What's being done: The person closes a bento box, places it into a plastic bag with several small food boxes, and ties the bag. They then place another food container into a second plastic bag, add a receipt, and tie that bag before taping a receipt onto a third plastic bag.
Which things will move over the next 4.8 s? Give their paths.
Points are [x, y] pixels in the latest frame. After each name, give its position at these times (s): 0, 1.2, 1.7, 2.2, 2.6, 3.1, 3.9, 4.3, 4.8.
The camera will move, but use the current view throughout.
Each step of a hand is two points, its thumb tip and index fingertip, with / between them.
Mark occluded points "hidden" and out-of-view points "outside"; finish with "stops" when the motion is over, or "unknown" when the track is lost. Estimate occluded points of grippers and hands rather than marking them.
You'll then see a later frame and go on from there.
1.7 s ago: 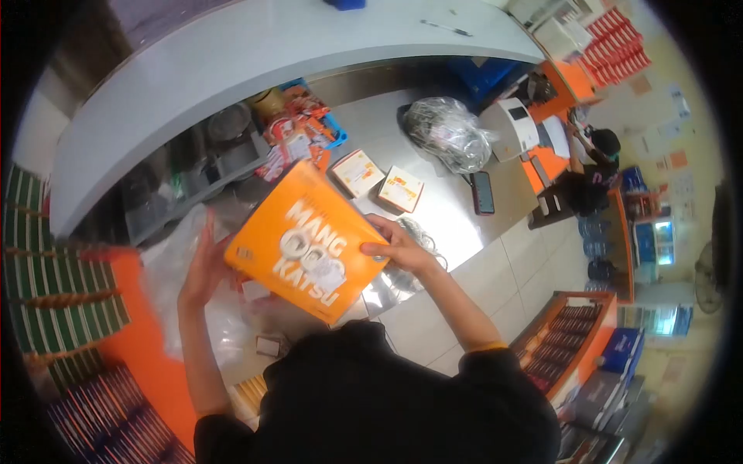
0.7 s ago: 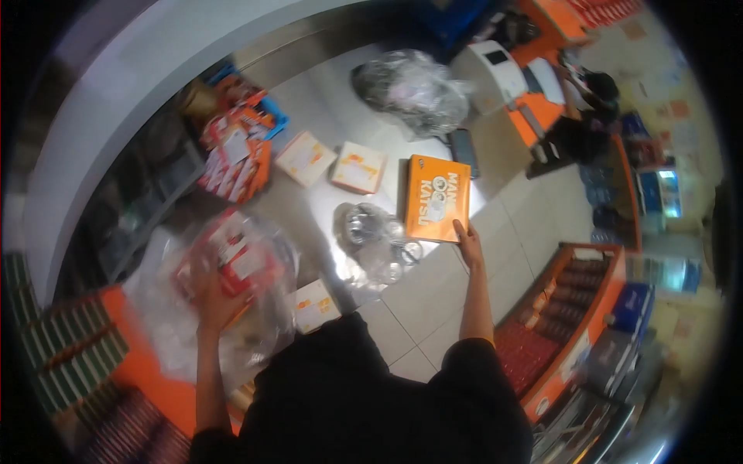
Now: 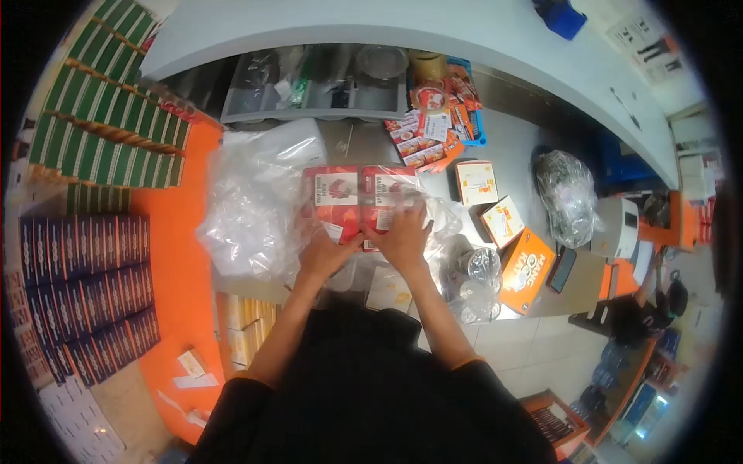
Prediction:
red and white carton: [334, 205] [375, 292] [254, 138] [265, 159] stops
red and white carton: [391, 200] [440, 254] [546, 171] [529, 178] stops
small white and yellow box: [503, 222] [503, 222] [503, 222] [502, 221] [530, 204] [373, 192] [391, 193] stops
small white and yellow box: [476, 182] [476, 182] [476, 182] [476, 182] [476, 182] [476, 182] [476, 182] [483, 172] [320, 203]
clear plastic bag: [374, 226] [374, 226] [374, 226] [374, 226] [379, 244] [338, 222] [349, 213] [351, 218] [352, 208]
left hand: [365, 234]/[311, 189] [375, 301]/[362, 266] [256, 177]/[222, 104] [275, 176]/[244, 155] [315, 300]/[299, 257] [254, 246]/[266, 215] [252, 206]/[252, 163] [265, 222]/[260, 176] [267, 241]/[262, 184]
right hand: [366, 225]/[399, 197] [417, 325]/[468, 186] [535, 181]/[565, 150] [496, 209]/[518, 187] [507, 216]/[532, 203] [379, 222]/[374, 186] [480, 160]/[485, 143] [470, 177]/[488, 167] [322, 227]/[317, 204]

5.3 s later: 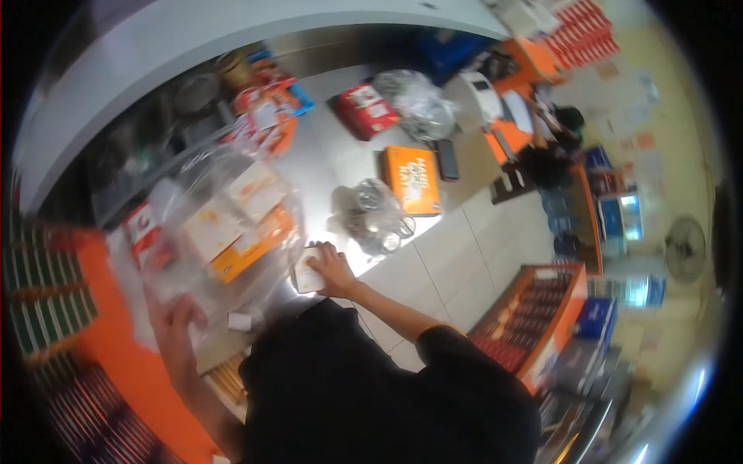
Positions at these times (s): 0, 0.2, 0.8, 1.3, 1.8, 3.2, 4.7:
small white and yellow box: [309, 269] [308, 275] [276, 228] stops
small white and yellow box: [224, 463] [224, 463] [224, 463] [224, 463] [224, 463] outside [236, 260]
clear plastic bag: [230, 232] [233, 230] [244, 230] [237, 224] [242, 224] [213, 258] [264, 230]
left hand: [191, 291]/[159, 252] [190, 295]/[156, 253] [200, 282]/[169, 244] [172, 263]/[141, 223] [187, 286]/[155, 246] [250, 356]/[240, 339] [189, 274]/[175, 266]
right hand: [319, 287]/[311, 259] [333, 307]/[325, 266] [289, 244]/[275, 223] [264, 340]/[244, 334] [255, 327]/[231, 313] outside [314, 161]/[305, 153]

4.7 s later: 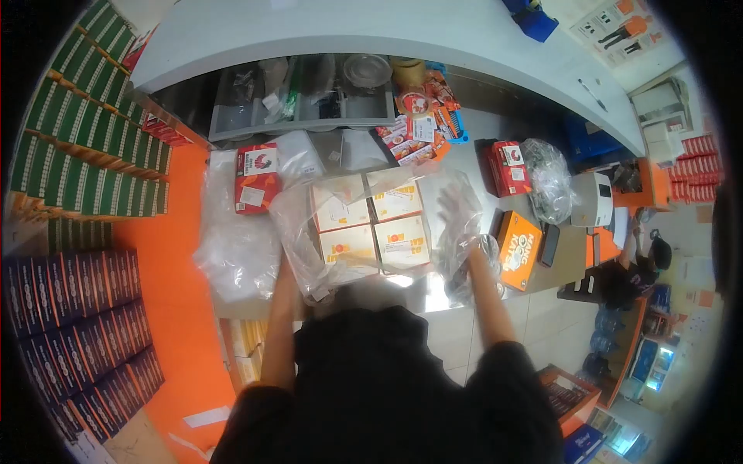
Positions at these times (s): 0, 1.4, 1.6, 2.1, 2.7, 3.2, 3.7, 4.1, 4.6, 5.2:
clear plastic bag: [374, 229] [372, 230] [360, 228] [358, 213] [358, 213] [358, 213] [358, 213] [351, 222] [348, 222] [365, 215]
small clear plastic packet: hidden hidden hidden hidden hidden hidden [400, 145] [326, 255] hidden hidden
left hand: [285, 232]/[273, 216] [314, 228]/[307, 204] [290, 226]/[282, 203] [240, 219]/[236, 208] [276, 73]/[269, 70] [261, 66]/[256, 66] [383, 205]/[373, 170] [301, 265]/[304, 261] [279, 246]/[276, 233] [391, 220]/[373, 176]
right hand: [459, 199]/[451, 185] [477, 247]/[485, 190] [437, 245]/[423, 226] [451, 222]/[449, 196] [455, 197]/[457, 185] [441, 171]/[443, 158] [413, 153]/[413, 134] [334, 247]/[333, 234] [381, 250]/[389, 229] [378, 257]/[379, 226]

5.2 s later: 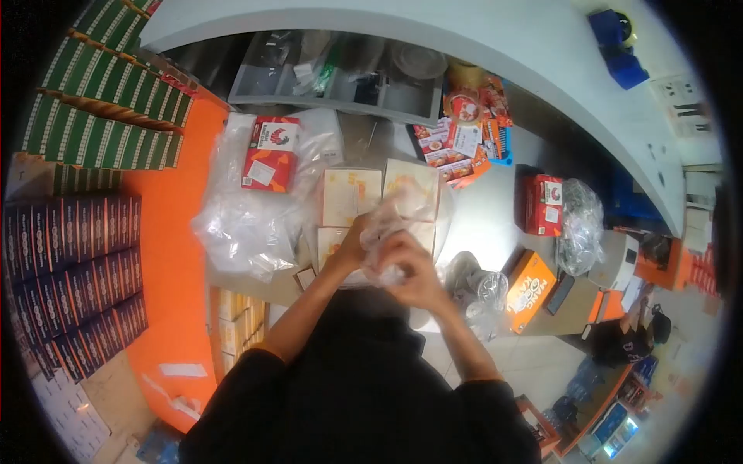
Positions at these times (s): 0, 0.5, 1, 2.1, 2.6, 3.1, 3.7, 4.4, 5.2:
small white and yellow box: [411, 188] [411, 188] [411, 188] [411, 188] [441, 204] [485, 229] [438, 208] [405, 194] [405, 194]
small white and yellow box: [351, 196] [351, 196] [351, 196] [351, 196] [372, 203] [404, 214] [376, 212] [353, 211] [353, 211]
small white and yellow box: [338, 248] [338, 248] [338, 248] [338, 248] [363, 257] [394, 266] [378, 270] [363, 274] [363, 274]
clear plastic bag: [377, 223] [371, 218] [382, 214] [390, 208] [404, 333] [436, 230] [392, 260] [387, 232] [374, 228]
left hand: [401, 247]/[396, 188] [381, 246]/[375, 219] [395, 217]/[388, 193] [356, 232]/[339, 185] [468, 308]/[465, 299] [398, 314]/[398, 307] [391, 288]/[380, 268] [376, 252]/[370, 227] [366, 239]/[373, 227]
right hand: [375, 286]/[385, 253] [375, 242]/[379, 218] [381, 231]/[401, 178] [412, 176]/[398, 208] [394, 361]/[407, 350] [453, 224]/[439, 237] [392, 269]/[395, 252] [370, 151]/[378, 142] [388, 236]/[387, 227]

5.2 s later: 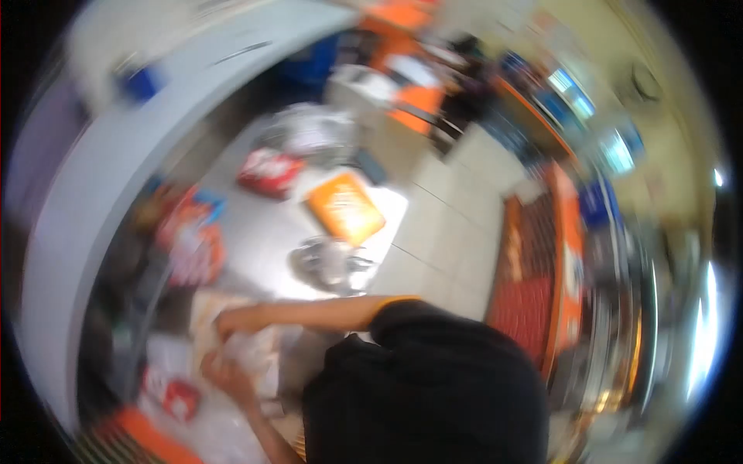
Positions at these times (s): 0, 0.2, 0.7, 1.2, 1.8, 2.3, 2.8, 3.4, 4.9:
clear plastic bag: [209, 432] [209, 432] [209, 432] [209, 432] [209, 432] [209, 432] [209, 432] [209, 432] [222, 440]
left hand: [229, 359]/[220, 350] [221, 357]/[216, 349] [222, 354]/[214, 351] [220, 346]/[217, 360] [215, 348]/[217, 352] [229, 344]/[226, 343] [225, 349]/[220, 345] [228, 350]/[222, 343] [232, 436]/[216, 439]
right hand: [230, 341]/[225, 338] [226, 336]/[224, 330] [228, 339]/[227, 335] [226, 342]/[224, 335] [238, 356]/[233, 351] [228, 348]/[228, 340] [230, 338]/[224, 338] [229, 335]/[224, 335] [222, 458]/[209, 458]

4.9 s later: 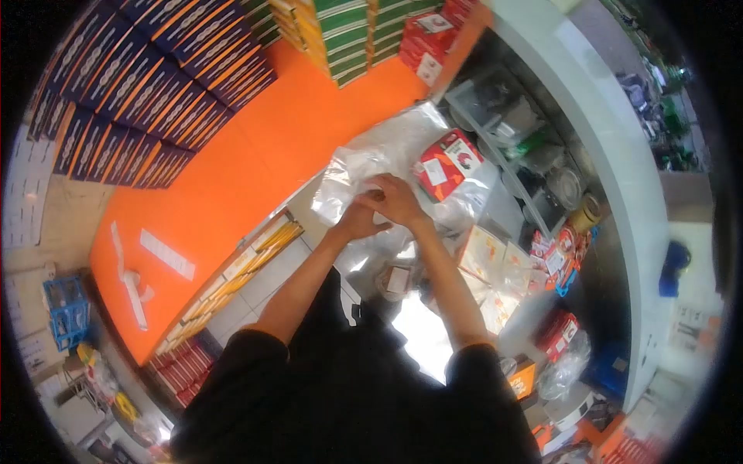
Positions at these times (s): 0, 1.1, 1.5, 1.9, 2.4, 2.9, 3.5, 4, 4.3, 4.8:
red and white carton: [448, 165] [448, 165] [445, 157] [435, 144] stops
clear plastic bag: [371, 191] [382, 197] [391, 205] [391, 205] [385, 197] [384, 193] [368, 203] [345, 192] [365, 185] [444, 211]
left hand: [384, 219]/[385, 194] [400, 199]/[406, 180] [458, 175]/[454, 125] [454, 152]/[447, 112] [431, 155]/[431, 127] [357, 203]/[362, 184] [366, 199]/[365, 188] [345, 198]/[357, 185] [399, 193]/[402, 174] [427, 203]/[433, 202]
right hand: [370, 195]/[374, 176] [446, 191]/[459, 194] [444, 195]/[461, 180] [450, 196]/[454, 187] [392, 201]/[396, 195] [368, 218]/[376, 204] [377, 192]/[383, 202] [282, 203]/[279, 194] [349, 172]/[348, 167] [651, 286]/[665, 285]

